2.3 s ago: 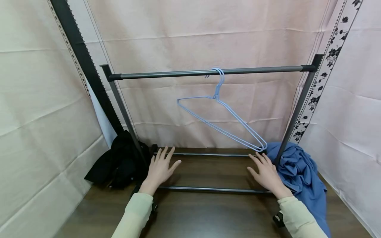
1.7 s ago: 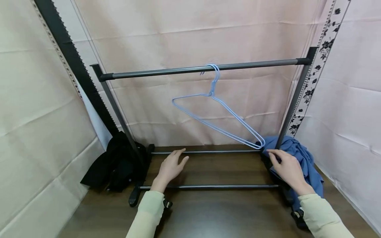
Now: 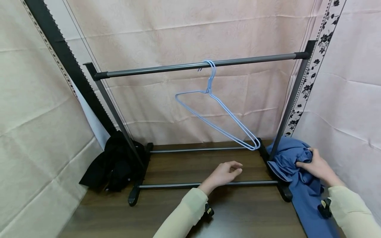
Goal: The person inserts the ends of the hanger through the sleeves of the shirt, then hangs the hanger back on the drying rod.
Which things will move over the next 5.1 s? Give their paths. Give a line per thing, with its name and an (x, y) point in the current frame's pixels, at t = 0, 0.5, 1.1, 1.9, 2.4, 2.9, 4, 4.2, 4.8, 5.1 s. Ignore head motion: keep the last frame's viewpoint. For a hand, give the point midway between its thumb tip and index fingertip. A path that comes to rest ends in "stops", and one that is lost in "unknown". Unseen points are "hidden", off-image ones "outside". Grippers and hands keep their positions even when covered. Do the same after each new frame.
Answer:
blue shirt: (295, 171) (300, 180) (298, 187) (283, 181) (264, 180) (235, 179) (229, 188) (229, 189) (224, 192) (219, 184)
left hand: (241, 168) (253, 172) (262, 175) (260, 169) (235, 165) (204, 168) (193, 177) (197, 180) (186, 181) (172, 166)
right hand: (302, 155) (310, 168) (306, 171) (289, 166) (263, 167) (232, 171) (237, 190) (236, 195) (240, 191) (252, 172)

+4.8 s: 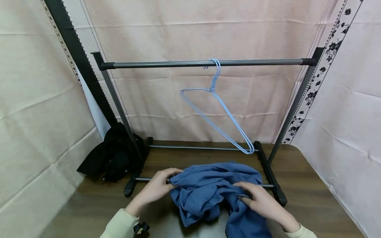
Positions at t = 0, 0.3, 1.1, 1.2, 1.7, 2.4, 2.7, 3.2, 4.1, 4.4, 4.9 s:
blue shirt: (217, 192) (213, 184) (209, 172) (208, 175) (207, 188) (208, 189) (208, 189) (209, 187) (205, 189) (212, 187) (217, 187)
left hand: (181, 178) (168, 162) (143, 135) (148, 140) (163, 163) (150, 189) (153, 200) (157, 204) (150, 178) (160, 166) (176, 166)
right hand: (234, 192) (247, 174) (283, 144) (279, 145) (259, 163) (242, 179) (224, 205) (219, 207) (248, 178) (248, 168) (243, 168)

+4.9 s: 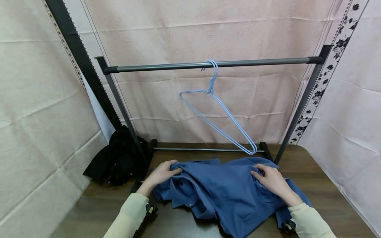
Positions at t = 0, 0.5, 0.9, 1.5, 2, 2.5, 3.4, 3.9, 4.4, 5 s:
blue shirt: (223, 190) (225, 190) (226, 191) (226, 188) (225, 191) (220, 182) (216, 175) (220, 178) (219, 181) (215, 184)
left hand: (181, 169) (170, 161) (172, 174) (175, 182) (171, 173) (167, 158) (171, 139) (171, 134) (176, 135) (177, 141)
right hand: (249, 170) (245, 165) (222, 191) (221, 201) (223, 187) (231, 165) (239, 151) (247, 154) (216, 171) (218, 168)

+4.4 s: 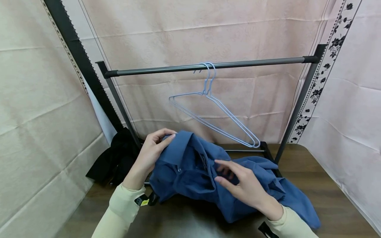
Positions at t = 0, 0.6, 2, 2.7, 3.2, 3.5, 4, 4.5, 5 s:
left hand: (175, 135) (176, 141) (193, 151) (192, 149) (183, 149) (179, 149) stops
right hand: (215, 170) (217, 168) (226, 141) (221, 147) (228, 150) (229, 150) (221, 156) (227, 150) (220, 155)

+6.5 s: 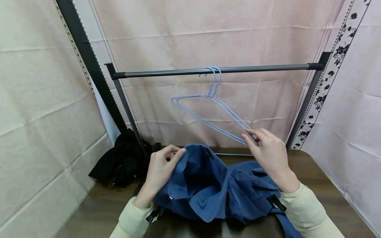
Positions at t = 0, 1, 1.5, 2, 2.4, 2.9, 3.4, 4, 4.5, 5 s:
blue shirt: (219, 189) (217, 189) (217, 188) (216, 188) (216, 188) (216, 185) (216, 183) (214, 181) (213, 183) (210, 180)
light blue wire hanger: (217, 113) (215, 113) (211, 115) (215, 109) (220, 107) (233, 123) (238, 132) (226, 147) (215, 151) (209, 149)
left hand: (183, 152) (182, 153) (182, 153) (181, 152) (178, 150) (177, 138) (173, 132) (171, 127) (186, 128) (204, 129)
right hand: (244, 133) (238, 135) (241, 132) (247, 127) (261, 128) (286, 140) (290, 149) (278, 159) (261, 164) (251, 164)

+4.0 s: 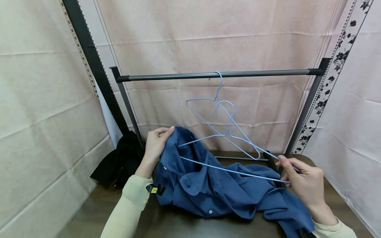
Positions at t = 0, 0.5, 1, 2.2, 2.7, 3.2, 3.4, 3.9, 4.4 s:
blue shirt: (214, 184) (214, 185) (210, 182) (206, 173) (205, 174) (207, 175) (207, 176) (207, 180) (206, 183)
light blue wire hanger: (227, 150) (216, 153) (210, 152) (218, 147) (217, 149) (216, 149) (214, 150) (207, 153) (202, 155)
left hand: (173, 129) (188, 130) (205, 132) (158, 112) (164, 128) (173, 126) (178, 125) (191, 127) (195, 139)
right hand: (279, 162) (261, 167) (252, 167) (260, 167) (258, 167) (257, 166) (256, 167) (252, 167) (249, 167)

